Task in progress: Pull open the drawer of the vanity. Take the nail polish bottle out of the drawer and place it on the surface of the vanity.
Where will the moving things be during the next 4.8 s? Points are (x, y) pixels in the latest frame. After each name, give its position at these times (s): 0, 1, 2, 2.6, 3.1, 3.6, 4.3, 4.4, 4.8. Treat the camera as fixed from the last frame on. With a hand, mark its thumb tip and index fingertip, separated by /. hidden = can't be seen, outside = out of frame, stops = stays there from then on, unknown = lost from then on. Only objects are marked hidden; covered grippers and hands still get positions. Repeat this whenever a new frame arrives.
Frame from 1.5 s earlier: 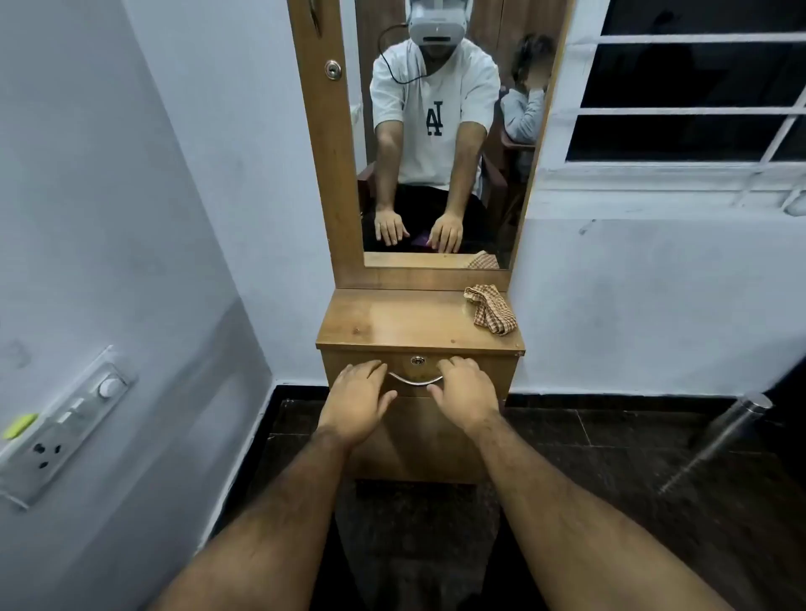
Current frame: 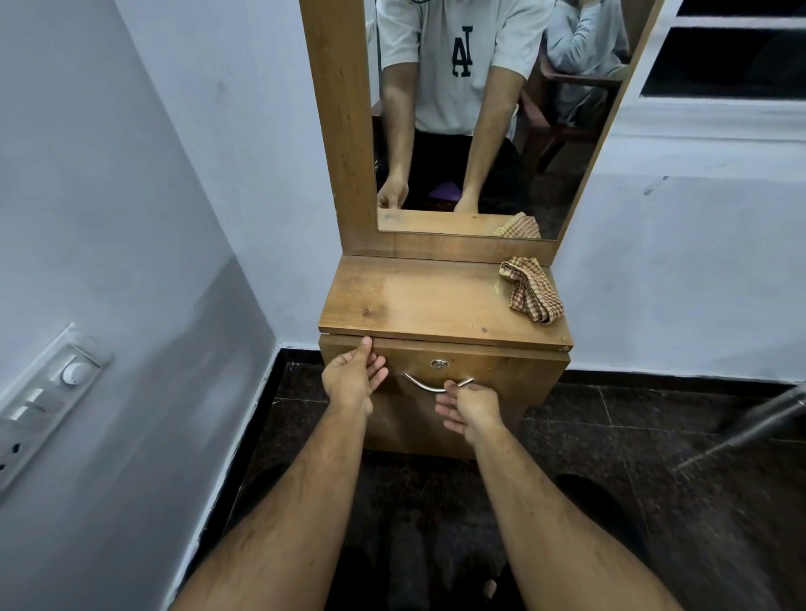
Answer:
wooden drawer with metal handle: (438, 373) (438, 412) (433, 466) (432, 462) (439, 475) stops
left hand: (369, 339)/(368, 350) (393, 391)/(386, 377) (398, 473)/(386, 465) (396, 464)/(385, 461) (350, 387)/(351, 374) (349, 371)/(351, 362) (346, 372)/(349, 361) (347, 373)/(350, 361) (367, 397)/(360, 371)
right hand: (445, 383)/(446, 388) (473, 391)/(462, 393) (466, 484)/(467, 479) (453, 468)/(467, 467) (422, 401)/(424, 403) (395, 368)/(378, 353) (391, 371)/(359, 343) (391, 364)/(360, 346) (384, 356)/(376, 350)

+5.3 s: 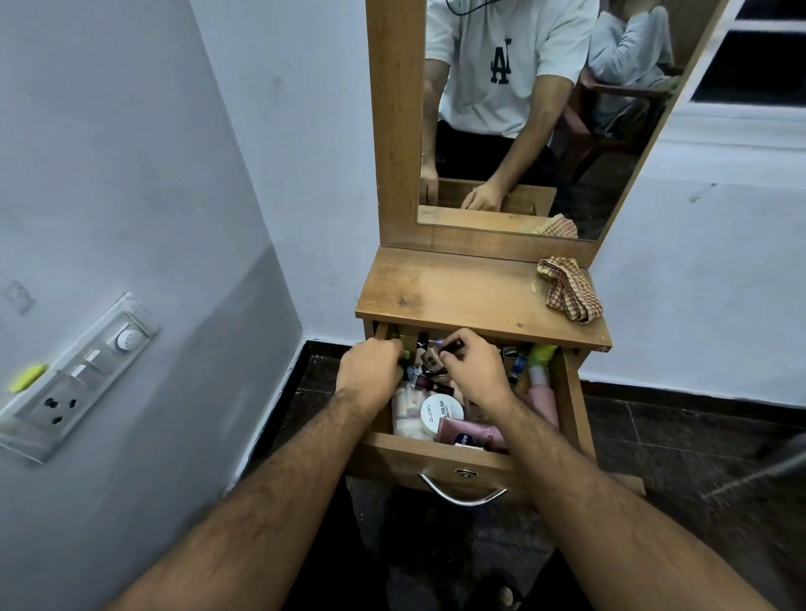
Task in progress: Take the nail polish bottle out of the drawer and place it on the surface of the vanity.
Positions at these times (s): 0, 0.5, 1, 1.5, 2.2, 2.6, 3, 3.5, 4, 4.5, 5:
yellow nail polish bottle: hidden hidden hidden (404, 352) (403, 255) (400, 243) stops
beige nail polish bottle: (436, 359) (442, 367) (439, 367) (439, 360) (447, 266) (427, 249) stops
left hand: (395, 361)/(398, 352) (394, 361)/(403, 356) (392, 360)/(403, 362) (416, 359)/(408, 346) (408, 265)/(403, 248) (400, 250)/(398, 238) (401, 248)/(395, 234) (390, 244)/(384, 233) (413, 348)/(421, 348) (410, 365)/(414, 357) (403, 376)/(410, 374)
right hand: (445, 352)/(444, 345) (446, 361)/(449, 348) (448, 375)/(450, 359) (443, 370)/(444, 355) (454, 274)/(444, 261) (436, 252)/(431, 240) (434, 252)/(431, 239) (440, 251)/(438, 245) (448, 363)/(442, 368) (450, 384)/(442, 388) (457, 397)/(443, 396)

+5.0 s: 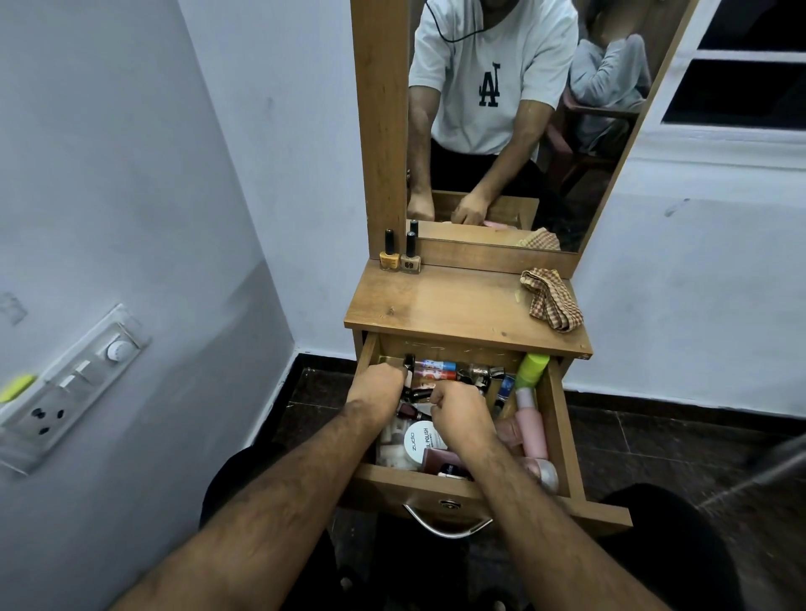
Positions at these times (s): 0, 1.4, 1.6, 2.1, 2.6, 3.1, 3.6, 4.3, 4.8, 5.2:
green nail polish bottle: hidden (384, 285) (385, 268) (386, 265) stops
dark red nail polish bottle: (411, 411) (438, 319) (435, 284) (413, 272) (411, 267) stops
dark nail polish bottle with white cap: (408, 370) (408, 370) (408, 370) (408, 370) (408, 370) (408, 370) (408, 370) (408, 370) (409, 358) (404, 336)
light blue nail polish bottle: hidden (413, 392) (413, 392) (413, 392) (413, 392) (413, 392) (413, 392) (419, 388) (446, 392) (446, 388)
left hand: (390, 385)/(398, 383) (384, 282)/(375, 269) (379, 265)/(377, 250) (379, 264)/(376, 251) (387, 267)/(380, 262) (384, 272)/(376, 263) (406, 318)/(407, 318) (404, 367)/(405, 365) (411, 368)/(406, 368) (413, 359)/(404, 367)
right hand: (443, 406)/(430, 404) (433, 325)/(440, 318) (429, 288)/(437, 282) (405, 279)/(411, 269) (402, 274)/(411, 264) (402, 274)/(414, 265) (421, 331)/(428, 343) (427, 387)/(427, 382) (443, 394)/(444, 383) (442, 400)/(442, 385)

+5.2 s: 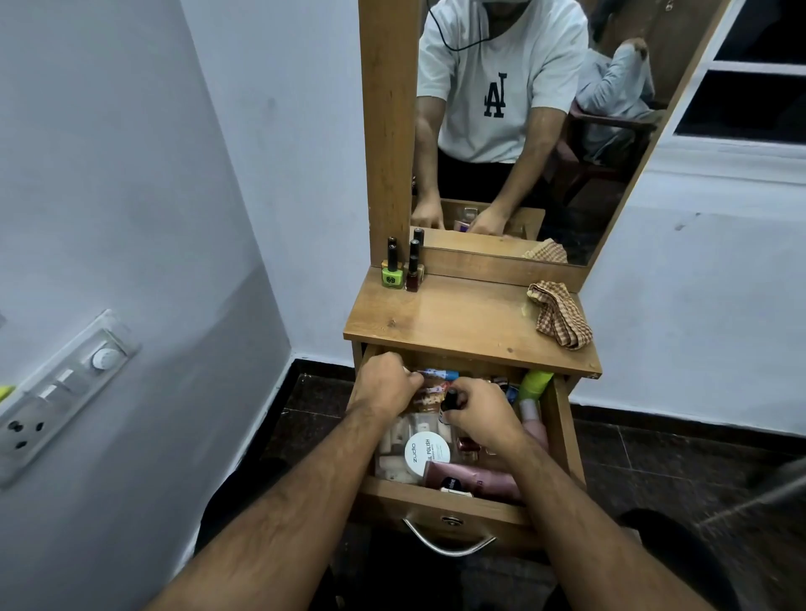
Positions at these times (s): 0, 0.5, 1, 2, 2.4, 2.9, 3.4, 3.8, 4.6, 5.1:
dark nail polish bottle with white cap: (406, 348) (400, 315) (387, 278) stops
light blue nail polish bottle: (448, 404) (456, 344) (426, 290) (411, 284) stops
red and yellow lip balm pair: (432, 396) (432, 396) (432, 396) (432, 396) (432, 396) (432, 396) (432, 396) (432, 396) (442, 389) (418, 374)
left hand: (415, 373)/(405, 381) (403, 309)/(404, 312) (393, 277)/(386, 269) (389, 291)/(383, 277) (393, 295)/(390, 288) (419, 400)/(425, 394) (420, 413)/(420, 401) (417, 420)/(416, 405) (435, 405)/(433, 386) (413, 389)/(396, 381)
right hand: (444, 417)/(444, 401) (450, 350)/(453, 336) (421, 292)/(428, 276) (407, 290)/(414, 277) (436, 290)/(442, 280) (474, 405)/(471, 407) (486, 431)/(477, 430) (485, 427)/(477, 435) (468, 389)/(456, 387) (466, 385)/(451, 375)

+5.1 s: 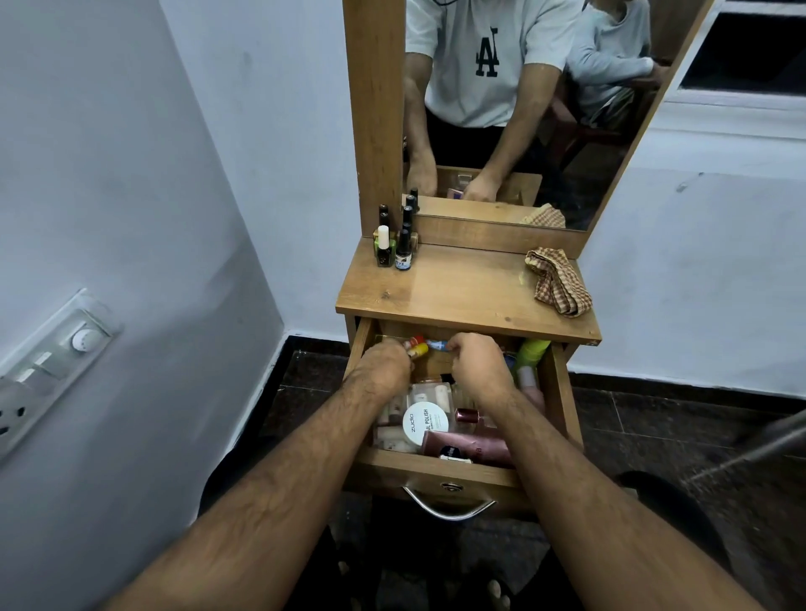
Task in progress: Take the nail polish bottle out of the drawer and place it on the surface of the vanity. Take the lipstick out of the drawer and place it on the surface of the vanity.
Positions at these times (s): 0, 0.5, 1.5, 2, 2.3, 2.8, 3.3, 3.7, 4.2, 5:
red and yellow lip balm pair: (414, 346) (404, 352) (426, 314) (442, 269) (442, 275) (444, 276) (443, 272) (433, 258) (427, 255) (427, 251)
blue lip balm tube: (438, 345) (426, 351) (465, 334) (471, 292) (468, 285) (460, 284) (457, 276) (448, 262) (443, 256) (444, 256)
left hand: (410, 362)/(392, 355) (404, 364)/(385, 371) (427, 331)/(406, 326) (442, 281)/(422, 278) (446, 286)/(420, 278) (437, 294)/(433, 279) (445, 284)/(433, 276) (436, 270)/(428, 269) (428, 268)/(424, 261) (432, 276)/(430, 268)
right hand: (464, 356)/(448, 347) (442, 366)/(439, 356) (474, 345)/(474, 341) (484, 293)/(474, 282) (476, 284)/(463, 275) (477, 275)/(460, 263) (458, 282)/(457, 286) (450, 263)/(447, 267) (447, 254)/(445, 255) (463, 261)/(456, 258)

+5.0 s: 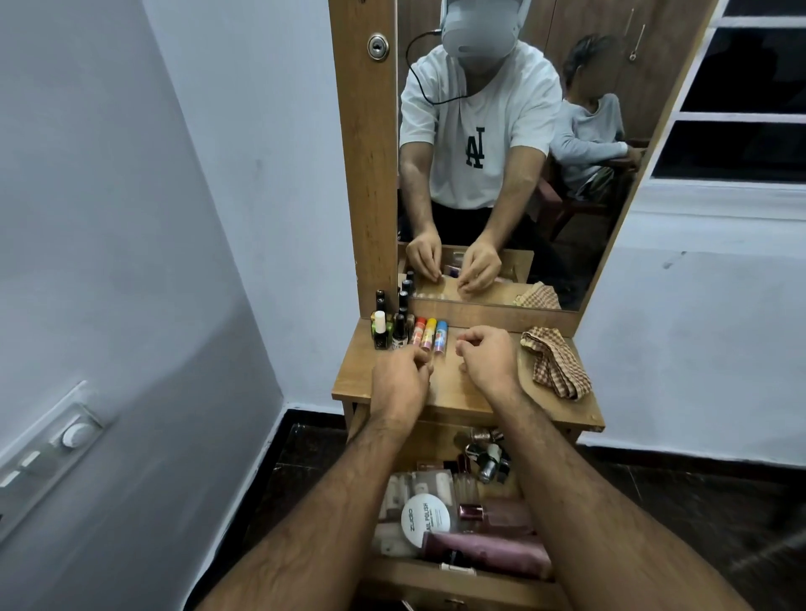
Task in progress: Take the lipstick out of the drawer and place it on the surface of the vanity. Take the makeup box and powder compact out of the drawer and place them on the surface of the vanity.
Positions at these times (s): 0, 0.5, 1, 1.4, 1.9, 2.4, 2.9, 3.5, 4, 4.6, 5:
brown lipstick with black cap: (440, 465) (440, 465) (440, 465) (445, 465) (449, 447) (462, 384) (459, 342) (451, 338) stops
left hand: (428, 360)/(426, 351) (424, 448)/(427, 444) (432, 462)/(436, 458) (437, 466)/(438, 463) (446, 453)/(447, 447) (460, 405)/(458, 384) (436, 348)/(433, 336) (440, 350)/(439, 337) (439, 390)/(442, 388) (396, 470)/(399, 468) (403, 496)/(399, 481)
right hand: (459, 343)/(451, 341) (473, 438)/(469, 445) (483, 458)/(485, 457) (477, 463)/(484, 456) (475, 452)/(481, 463) (457, 385)/(460, 387) (452, 336)/(461, 341) (445, 329)/(454, 333) (460, 342)/(460, 357) (432, 486)/(432, 483) (416, 531)/(431, 503)

